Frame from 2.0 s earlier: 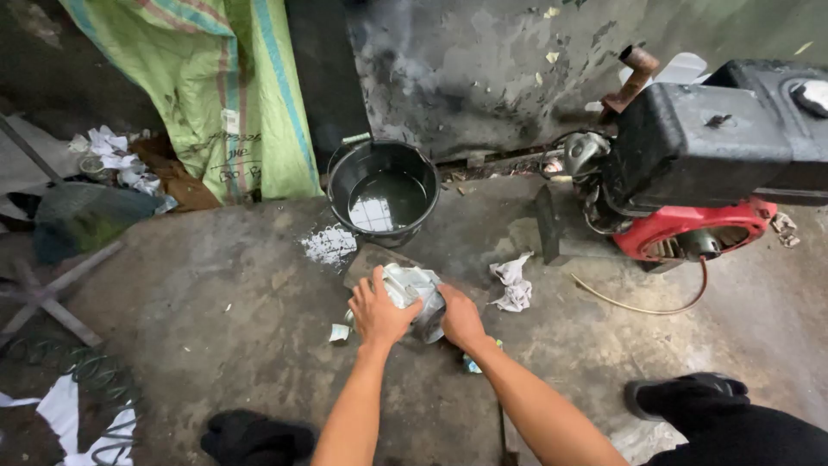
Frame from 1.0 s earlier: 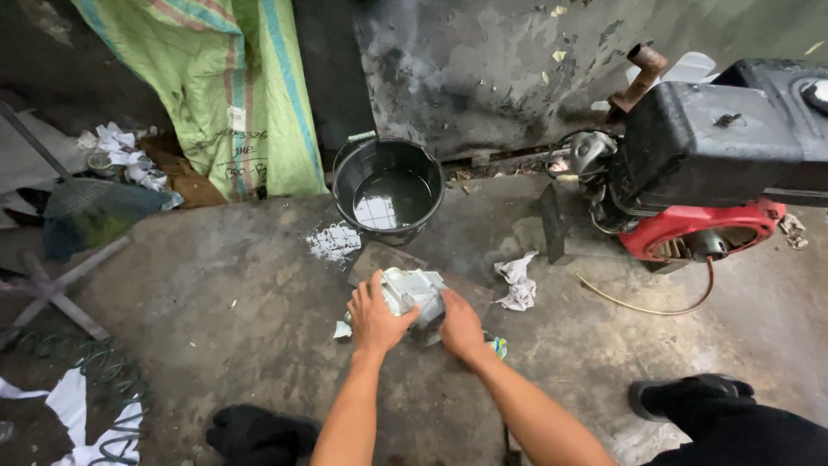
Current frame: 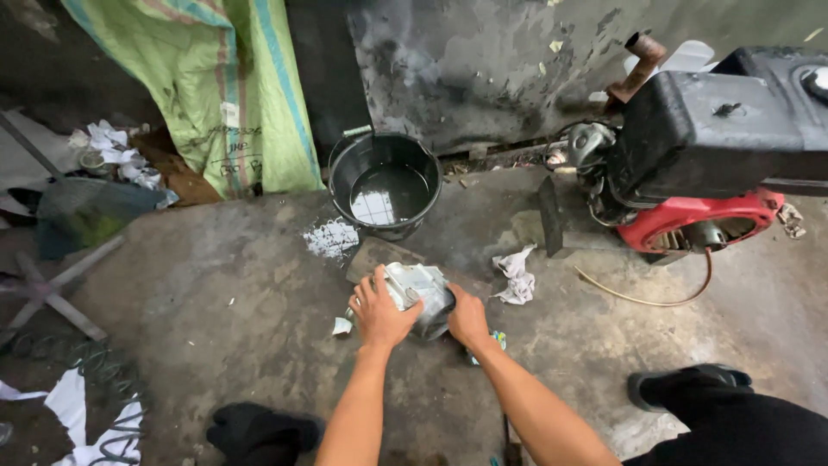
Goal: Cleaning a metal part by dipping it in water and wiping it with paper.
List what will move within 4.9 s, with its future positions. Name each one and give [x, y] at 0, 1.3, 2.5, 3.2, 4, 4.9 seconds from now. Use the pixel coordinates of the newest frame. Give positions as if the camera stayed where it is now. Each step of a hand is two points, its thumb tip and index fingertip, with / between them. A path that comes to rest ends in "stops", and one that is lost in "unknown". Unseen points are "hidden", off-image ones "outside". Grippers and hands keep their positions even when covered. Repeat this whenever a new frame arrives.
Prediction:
small dark piece of sandpaper: [445, 309] [447, 306] [436, 311] [443, 304] [451, 293] hidden

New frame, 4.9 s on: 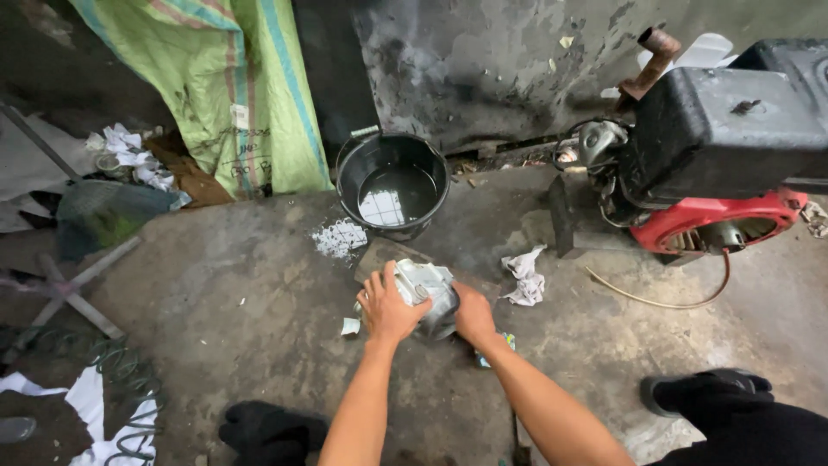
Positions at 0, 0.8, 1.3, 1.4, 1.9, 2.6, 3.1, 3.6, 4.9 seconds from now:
small dark piece of sandpaper: hidden hidden hidden hidden [449, 311] [454, 304] [457, 299] stops

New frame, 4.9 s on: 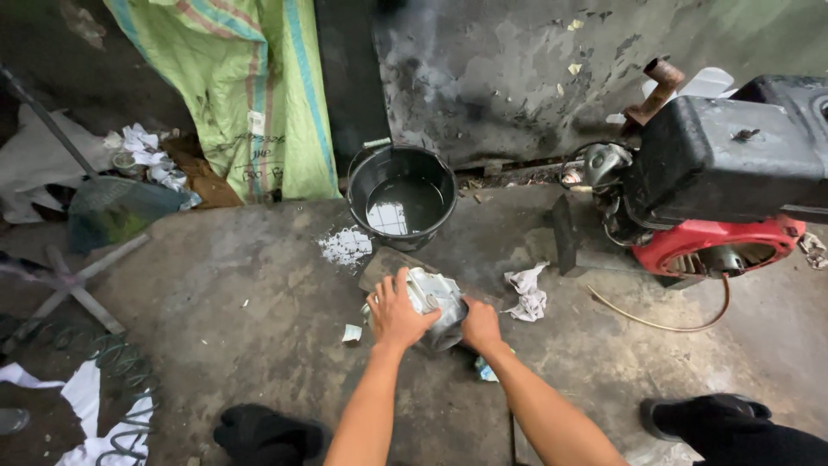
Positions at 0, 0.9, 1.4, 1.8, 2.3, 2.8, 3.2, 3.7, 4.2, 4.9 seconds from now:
small dark piece of sandpaper: [462, 308] [462, 311] [474, 314] [483, 323] [506, 324] [475, 305] [464, 317] [472, 302] [466, 312] [475, 304]
left hand: [441, 314]/[405, 269] [444, 315]/[408, 269] [438, 321]/[402, 275] [436, 328]/[397, 290] [436, 339]/[400, 299] [432, 332]/[408, 282] [433, 333]/[415, 277] [431, 333]/[418, 277] [426, 329]/[416, 274] [433, 333]/[426, 275]
right hand: [471, 311]/[459, 301] [471, 318]/[460, 303] [480, 320]/[469, 305] [485, 332]/[481, 316] [498, 327]/[502, 316] [482, 320]/[475, 302] [479, 321]/[464, 299] [485, 309]/[472, 287] [481, 312]/[467, 291] [486, 309]/[474, 289]

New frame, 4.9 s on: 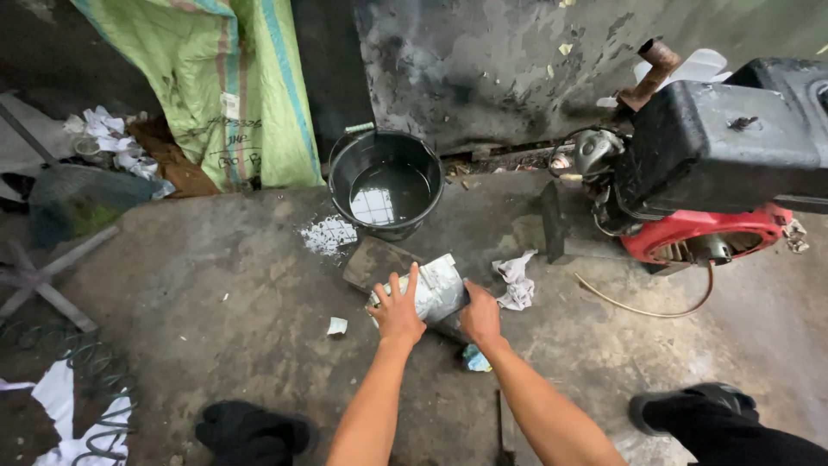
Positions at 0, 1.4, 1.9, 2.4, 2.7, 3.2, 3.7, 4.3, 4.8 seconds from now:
small dark piece of sandpaper: [463, 296] [439, 309] [443, 308] [444, 306] [443, 310] [456, 302] [452, 307] [457, 304] [444, 315]
right hand: [475, 301]/[463, 281] [456, 312]/[444, 290] [458, 308]/[448, 285] [459, 304]/[451, 282] [459, 310]/[446, 290] [470, 305]/[458, 280] [467, 311]/[457, 286] [472, 308]/[464, 284] [458, 318]/[447, 295]

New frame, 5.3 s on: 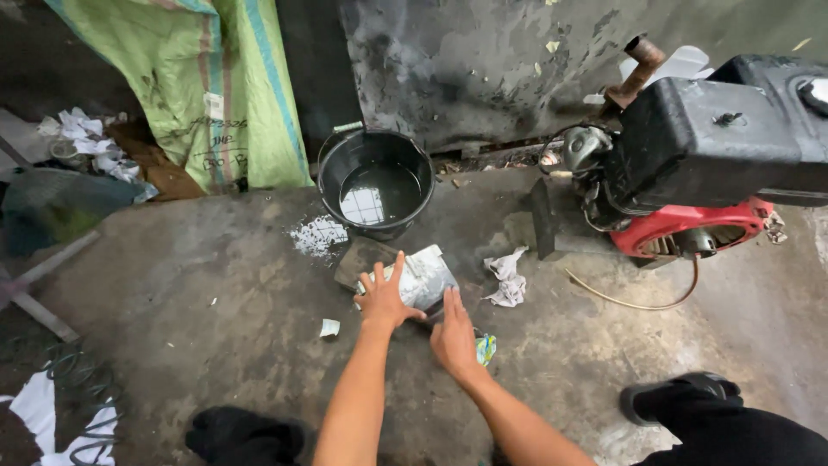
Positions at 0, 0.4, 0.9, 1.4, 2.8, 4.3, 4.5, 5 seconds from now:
right hand: [443, 326]/[448, 290] [455, 310]/[449, 285] [456, 299]/[447, 287] [454, 297]/[443, 285] [452, 303]/[437, 288] [451, 302]/[436, 289] [447, 307]/[431, 293] [456, 302]/[442, 287]

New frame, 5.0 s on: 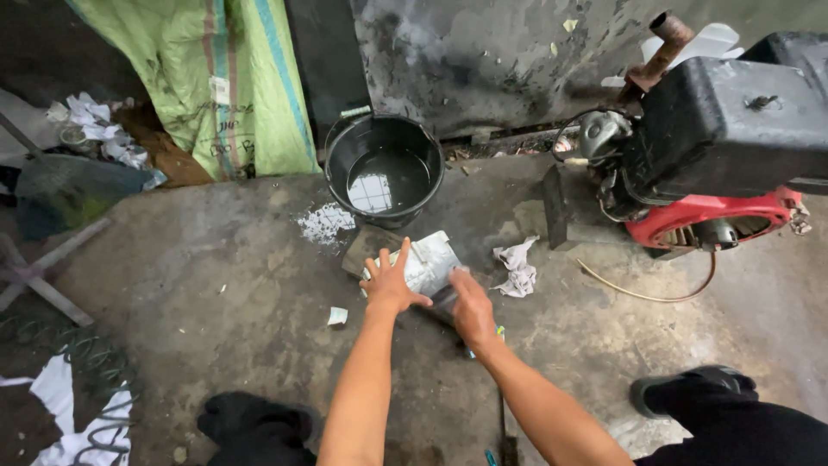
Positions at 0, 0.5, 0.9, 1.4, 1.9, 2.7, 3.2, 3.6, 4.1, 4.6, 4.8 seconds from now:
right hand: [463, 293]/[450, 278] [450, 301]/[431, 290] [460, 293]/[443, 278] [464, 285]/[450, 267] [464, 294]/[450, 274] [453, 293]/[442, 277] [461, 289]/[450, 269] [471, 292]/[467, 266] [464, 289]/[454, 266] [460, 297]/[447, 267] [455, 288]/[446, 265]

